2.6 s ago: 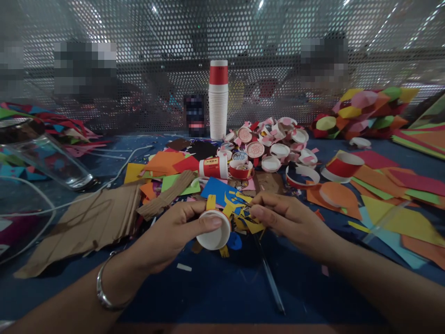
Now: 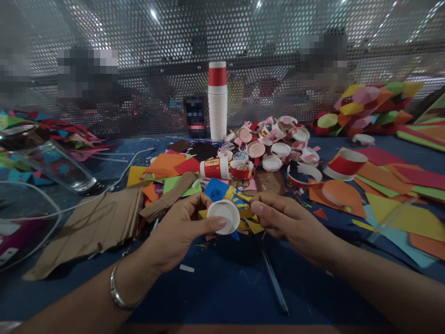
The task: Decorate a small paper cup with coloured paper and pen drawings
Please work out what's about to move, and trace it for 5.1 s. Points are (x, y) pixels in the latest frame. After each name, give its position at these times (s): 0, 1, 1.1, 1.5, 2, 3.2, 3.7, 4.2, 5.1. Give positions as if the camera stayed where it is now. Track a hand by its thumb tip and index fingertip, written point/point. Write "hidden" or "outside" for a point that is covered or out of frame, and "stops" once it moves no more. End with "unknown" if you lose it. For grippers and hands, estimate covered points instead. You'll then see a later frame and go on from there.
small white cut-down cup with yellow and blue paper tabs: (223, 217) (227, 223) (222, 215) (215, 206) (221, 211) (209, 200) (222, 216) (223, 213) (221, 211)
dark red thread snips: (250, 207) (251, 208) (253, 204) (252, 202) (252, 204) (237, 245) (238, 253) stops
left hand: (232, 220)/(214, 210) (235, 225)/(222, 210) (232, 219)/(220, 203) (228, 209)/(217, 197) (234, 217)/(225, 206) (211, 199)/(205, 188) (226, 209)/(219, 199) (228, 208)/(219, 201) (228, 208)/(222, 201)
right hand: (249, 201)/(256, 219) (250, 201)/(263, 220) (252, 197)/(264, 217) (250, 198)/(261, 216) (252, 198)/(263, 219) (232, 251)/(236, 246) (237, 221)/(240, 232) (234, 227)/(242, 239) (235, 226)/(245, 236)

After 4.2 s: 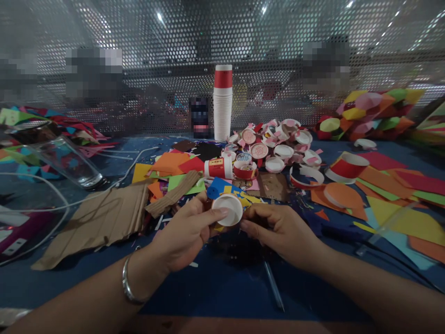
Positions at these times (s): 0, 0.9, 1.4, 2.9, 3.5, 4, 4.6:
small white cut-down cup with yellow and blue paper tabs: (227, 210) (227, 207) (261, 180) hidden hidden hidden hidden
blue paper rectangle: (224, 188) (224, 188) (224, 188) (224, 188) (225, 184) (182, 168) (191, 179)
left hand: (233, 205)/(224, 198) (233, 204)/(227, 198) (240, 211)/(235, 205) (213, 193)/(210, 201) (210, 183)/(206, 171) (173, 170)/(165, 165) (196, 179)/(197, 171)
right hand: (238, 223)/(246, 236) (239, 222)/(248, 233) (275, 186)/(282, 190) (270, 188)/(278, 203) (272, 192)/(277, 202) (284, 180)/(289, 191) (296, 168)/(303, 177)

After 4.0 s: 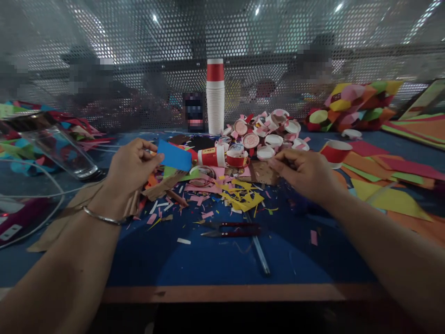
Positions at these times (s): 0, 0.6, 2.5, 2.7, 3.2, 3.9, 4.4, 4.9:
blue paper rectangle: (175, 156) (183, 166) hidden hidden hidden (185, 171) (185, 171) hidden
red and white paper cup: (211, 157) (211, 157) (207, 146) (200, 144) (200, 144) (195, 148) (205, 155) (205, 155)
dark blue glue gun: (299, 203) (299, 203) (300, 190) (303, 180) (299, 159) (284, 187) (280, 189) (280, 189)
left hand: (166, 157)/(158, 153) (188, 166)/(189, 159) (207, 153)/(212, 162) (204, 151)/(204, 157) (203, 151)/(201, 159) (191, 155)/(181, 140) (203, 178)/(199, 171) (195, 173)/(187, 171)
right hand: (270, 162)/(276, 172) (281, 151)/(288, 160) (306, 195)/(306, 191) (304, 187)/(303, 182) (295, 167)/(306, 169) (288, 191)/(280, 184) (288, 197)/(283, 188) (287, 197)/(283, 187)

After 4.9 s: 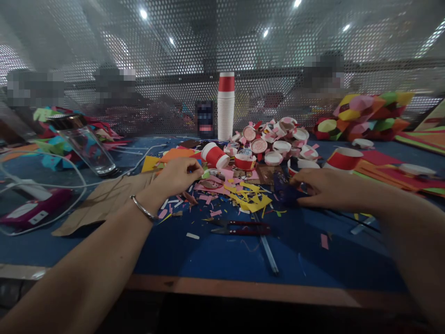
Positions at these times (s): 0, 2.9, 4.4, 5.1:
small white cut-down cup with yellow and blue paper tabs: (411, 170) hidden (208, 161) (225, 225)
dark red thread snips: (242, 227) (242, 227) (241, 228) (313, 229)
left hand: (205, 172)/(199, 169) (208, 172)/(204, 174) (208, 167)/(203, 148) (218, 223)/(238, 195)

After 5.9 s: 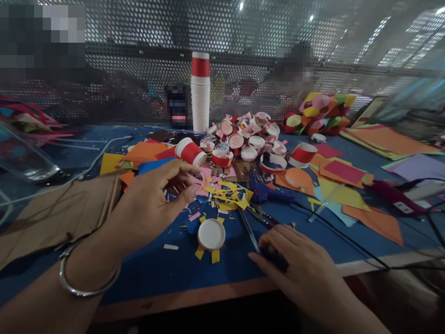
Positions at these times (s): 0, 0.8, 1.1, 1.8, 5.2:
dark red thread snips: (268, 221) (274, 229) (274, 229) hidden hidden
clear ballpoint pen: (250, 233) (265, 252) (308, 282) (283, 232) (252, 237)
left hand: (198, 187)/(203, 172) (238, 234)/(250, 230) (249, 245)/(259, 241) (215, 259)/(213, 223) (210, 252)/(216, 223)
right hand: (255, 250)/(264, 255) (288, 266)/(291, 276) (281, 264)/(281, 264) (254, 222)/(248, 222) (234, 229)/(228, 231)

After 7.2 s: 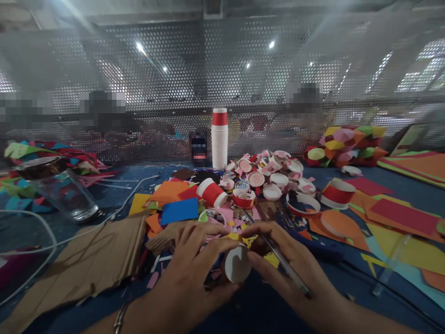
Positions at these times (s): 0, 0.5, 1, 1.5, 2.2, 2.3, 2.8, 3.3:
small white cut-down cup with yellow and blue paper tabs: (238, 263) (242, 260) (244, 253) (249, 250) (257, 305) stops
clear ballpoint pen: (280, 258) (293, 259) (301, 260) (308, 258) (318, 261) (323, 270) (311, 292) (308, 293)
left hand: (231, 271)/(239, 244) (245, 280)/(243, 240) (249, 270)/(239, 253) (254, 252)/(254, 249) (246, 293)/(240, 265) (242, 293)/(239, 268) outside/(253, 281) (255, 331)/(255, 291)
right hand: (247, 249)/(245, 237) (252, 248)/(252, 239) (253, 251)/(256, 236) (257, 246)/(262, 231) (275, 229)/(260, 233) (279, 233)/(259, 238) (272, 283)/(273, 293) (272, 286)/(270, 300)

